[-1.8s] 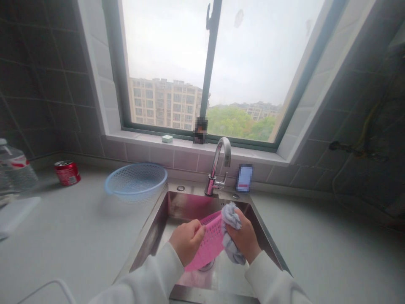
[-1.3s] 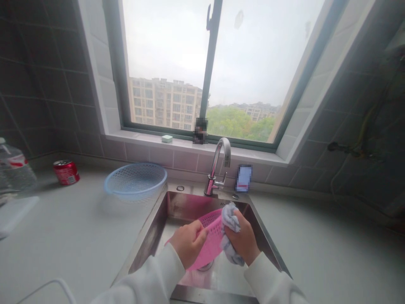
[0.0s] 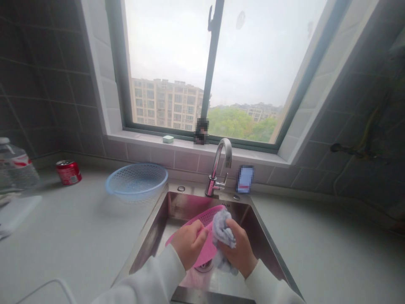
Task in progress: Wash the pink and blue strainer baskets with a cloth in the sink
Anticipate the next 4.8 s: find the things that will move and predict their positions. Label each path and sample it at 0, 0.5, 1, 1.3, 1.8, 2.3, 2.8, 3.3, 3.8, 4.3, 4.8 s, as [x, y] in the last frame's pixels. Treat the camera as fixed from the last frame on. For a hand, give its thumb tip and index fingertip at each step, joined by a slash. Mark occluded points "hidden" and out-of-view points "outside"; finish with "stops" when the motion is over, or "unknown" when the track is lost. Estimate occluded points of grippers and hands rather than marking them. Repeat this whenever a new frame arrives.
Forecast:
pink strainer basket: [201, 235] [207, 236] [201, 245] [204, 240] [199, 237] [198, 242] [207, 242] [205, 237] [203, 237] [208, 238] [200, 234]
light grey cloth: [223, 235] [239, 227] [218, 241] [228, 233] [219, 238] [213, 245] [235, 229] [232, 230] [228, 233] [236, 230] [220, 237]
right hand: [219, 238]/[220, 232] [236, 219]/[236, 217] [220, 240]/[219, 235] [222, 234]/[222, 227] [217, 239]/[219, 234] [214, 244]/[215, 239] [232, 221]/[232, 217] [225, 226]/[225, 220] [222, 231]/[223, 225] [233, 221]/[232, 216] [219, 239]/[219, 232]

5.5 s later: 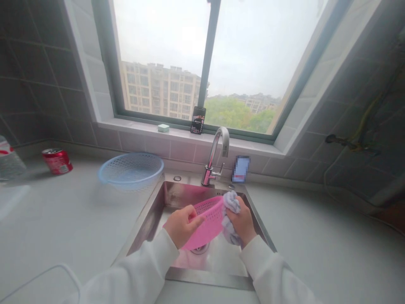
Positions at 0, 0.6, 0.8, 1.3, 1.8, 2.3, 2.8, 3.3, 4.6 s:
pink strainer basket: [202, 222] [198, 218] [195, 222] [193, 225] [196, 224] [200, 222] [191, 218] [195, 225] [196, 226]
light grey cloth: [231, 215] [229, 216] [215, 225] [213, 226] [220, 220] [230, 216] [219, 220] [219, 220] [216, 224]
left hand: [202, 216]/[194, 223] [191, 223]/[199, 221] [195, 221]/[196, 222] [200, 216]/[194, 222] [201, 216]/[198, 220] [195, 218]/[198, 218] [189, 213]/[195, 214] [202, 224]/[192, 218] [201, 212]/[197, 219]
right hand: [226, 209]/[227, 204] [227, 210]/[227, 207] [214, 225]/[215, 220] [213, 224]/[214, 219] [217, 220]/[217, 214] [229, 208]/[230, 207] [216, 222]/[214, 215] [218, 218]/[219, 214] [214, 224]/[216, 220]

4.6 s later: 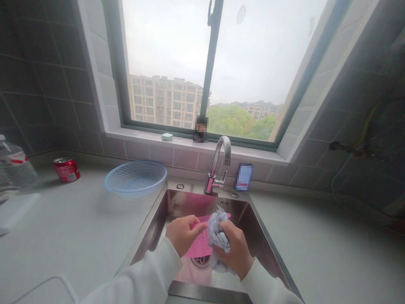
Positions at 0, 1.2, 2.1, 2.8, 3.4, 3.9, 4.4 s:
pink strainer basket: [198, 236] [202, 234] [204, 233] [200, 237] [208, 234] [210, 227] [210, 230]
light grey cloth: [219, 235] [225, 228] [228, 227] [222, 230] [240, 224] [248, 222] [239, 227]
left hand: [203, 222]/[199, 229] [203, 225]/[202, 235] [205, 224]/[199, 232] [203, 229]/[202, 233] [206, 227]/[201, 232] [196, 215]/[199, 218] [209, 237]/[210, 226]
right hand: [217, 235]/[219, 230] [221, 227]/[221, 218] [222, 228]/[222, 220] [220, 231]/[219, 226] [235, 216]/[234, 211] [247, 207]/[248, 215] [234, 222]/[237, 217]

